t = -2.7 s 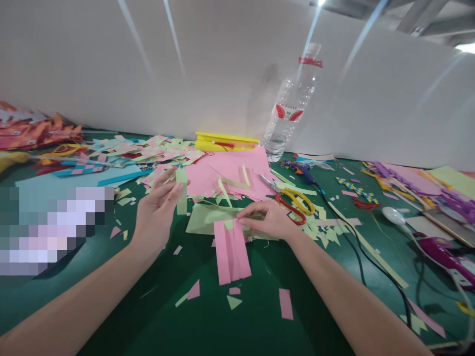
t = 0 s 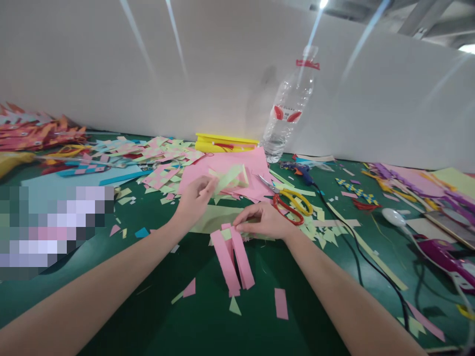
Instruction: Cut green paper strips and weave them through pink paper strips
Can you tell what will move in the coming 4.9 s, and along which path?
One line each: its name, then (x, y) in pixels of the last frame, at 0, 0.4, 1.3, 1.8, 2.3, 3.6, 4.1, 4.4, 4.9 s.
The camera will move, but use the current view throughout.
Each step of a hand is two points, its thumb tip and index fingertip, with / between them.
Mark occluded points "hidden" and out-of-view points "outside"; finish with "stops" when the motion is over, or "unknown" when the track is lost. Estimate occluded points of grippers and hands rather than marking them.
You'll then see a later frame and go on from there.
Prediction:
woven pink paper strips: (232, 257) (231, 256) (233, 249) (234, 249) (234, 237) (224, 221) (221, 229) (219, 230) (223, 229)
light green paper strip: (215, 196) (213, 198) (173, 195) (224, 201) (215, 206) (197, 229) (193, 232) (191, 231) (194, 227)
left hand: (218, 179)/(216, 192) (213, 213)/(213, 218) (181, 197)/(188, 196) (197, 211)/(200, 218) (197, 217)/(201, 222) (223, 233)/(212, 238) (221, 226)/(222, 229) (221, 226)/(213, 237) (221, 227)/(209, 233)
right hand: (236, 231)/(232, 227) (237, 231)/(233, 227) (241, 225)/(237, 220) (243, 223)/(239, 220) (242, 215)/(239, 212) (240, 206)/(237, 202) (235, 212)/(232, 209) (233, 214)/(231, 212) (241, 208)/(238, 207)

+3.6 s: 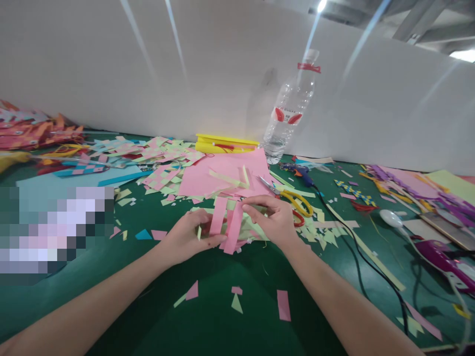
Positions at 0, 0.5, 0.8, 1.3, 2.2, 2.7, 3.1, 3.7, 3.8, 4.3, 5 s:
woven pink paper strips: (227, 222) (224, 232) (223, 232) (227, 231) (232, 226) (231, 231) (229, 245) (227, 248) (227, 247) (229, 246) (231, 236)
light green paper strip: (200, 231) (196, 234) (195, 233) (197, 229) (187, 230) (209, 219) (213, 220) (231, 223) stops
left hand: (227, 235)/(214, 240) (225, 228)/(225, 231) (225, 228)/(217, 239) (224, 229)/(212, 235) (218, 225)/(209, 238) (221, 228)/(215, 228) (220, 231)/(216, 224) (221, 234)/(227, 218) (220, 233)/(227, 218) (220, 234)/(226, 220) (216, 227)/(215, 224)
right hand: (243, 208)/(241, 204) (239, 214)/(236, 211) (237, 216)/(235, 214) (244, 210)/(241, 209) (245, 206)/(244, 205) (241, 212)/(237, 213) (238, 220)/(233, 220) (239, 223)/(232, 221) (241, 223)/(232, 220) (241, 224)/(232, 220) (241, 214)/(236, 213)

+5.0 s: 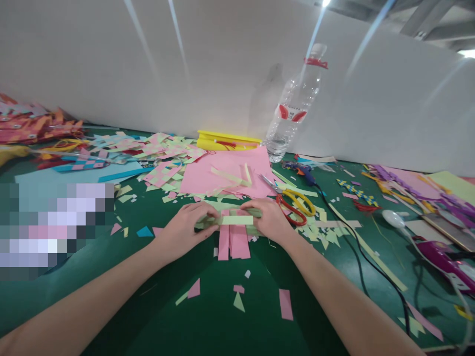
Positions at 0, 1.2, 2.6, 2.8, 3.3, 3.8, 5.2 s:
light green paper strip: (236, 220) (236, 218) (227, 208) (230, 211) (235, 214) (239, 214) (239, 225)
left hand: (219, 225)/(217, 222) (220, 233)/(220, 226) (218, 227)/(212, 222) (218, 228)/(214, 223) (221, 228)/(218, 218) (222, 236)/(224, 226) (223, 238)/(225, 232)
right hand: (243, 212)/(238, 211) (243, 214)/(237, 210) (226, 244)/(221, 223) (230, 234)/(232, 222) (232, 244)/(236, 229) (230, 250)/(228, 228) (236, 214)/(230, 211)

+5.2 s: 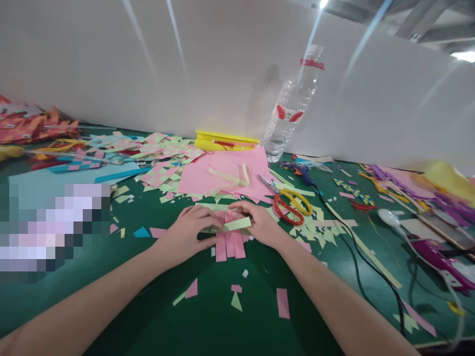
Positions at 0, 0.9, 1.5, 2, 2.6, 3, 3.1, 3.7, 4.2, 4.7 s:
left hand: (220, 238)/(223, 232) (220, 235)/(224, 228) (224, 237)/(224, 214) (224, 242)/(227, 218) (225, 242)/(227, 219) (224, 242)/(227, 219) (224, 240)/(227, 218) (212, 228)/(213, 231) (216, 227)/(216, 230) (217, 227)/(217, 228)
right hand: (233, 214)/(227, 211) (244, 201)/(234, 216) (240, 235)/(233, 212) (244, 233)/(244, 225) (250, 227)/(249, 221) (252, 224)/(252, 220) (251, 226)/(250, 219) (239, 242)/(232, 212) (233, 247)/(226, 218) (232, 248)/(224, 217)

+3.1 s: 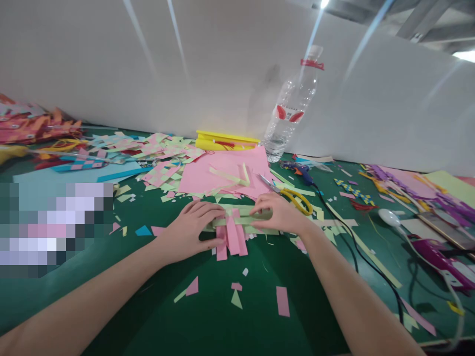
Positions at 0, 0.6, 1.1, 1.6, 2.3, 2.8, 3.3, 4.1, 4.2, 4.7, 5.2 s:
light green paper strip: (224, 175) (224, 175) (224, 175) (224, 175) (224, 175) (224, 175) (224, 175) (224, 175) (224, 175) (226, 177) (224, 193)
left hand: (224, 238)/(227, 217) (213, 227)/(214, 229) (217, 226)/(216, 229) (217, 225)/(218, 226) (218, 228)/(220, 228) (217, 227)/(218, 230) (218, 230)/(220, 229) (211, 213)/(212, 198) (212, 214)/(213, 199) (209, 209)/(213, 199) (204, 205)/(199, 203)
right hand: (252, 225)/(250, 218) (239, 241)/(232, 211) (233, 245)/(226, 217) (232, 246)/(224, 216) (232, 242)/(225, 218) (233, 236)/(233, 228) (248, 205)/(264, 218) (244, 203)/(242, 192) (244, 202)/(243, 191) (245, 199)/(245, 185) (245, 204)/(239, 191)

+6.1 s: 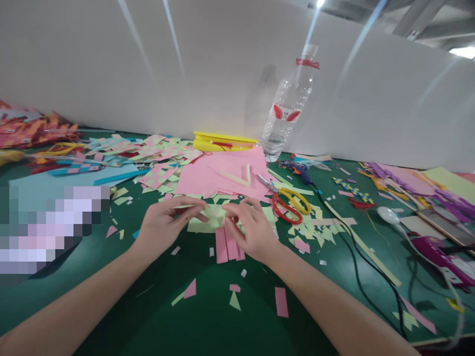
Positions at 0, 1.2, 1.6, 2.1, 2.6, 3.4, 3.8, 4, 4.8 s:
light green paper strip: (202, 209) (174, 189) (182, 197) (192, 209) (191, 206) (194, 221) (195, 242) (194, 242) (209, 217)
light green paper sheet: (206, 224) (206, 224) (206, 224) (206, 224) (206, 224) (210, 222) (212, 224) (213, 224) (272, 212)
left hand: (201, 207)/(204, 208) (179, 193)/(184, 192) (181, 202)/(188, 203) (189, 211)/(193, 214) (188, 208)/(193, 210) (197, 205)/(201, 216) (206, 217)/(209, 228) (208, 216)/(212, 231) (207, 216)/(211, 227)
right hand: (230, 218)/(221, 213) (230, 224)/(219, 216) (230, 222)/(217, 220) (232, 219)/(221, 215) (232, 219)/(221, 215) (236, 217)/(222, 212) (237, 215)/(223, 212) (236, 216)/(223, 211) (224, 235)/(222, 219)

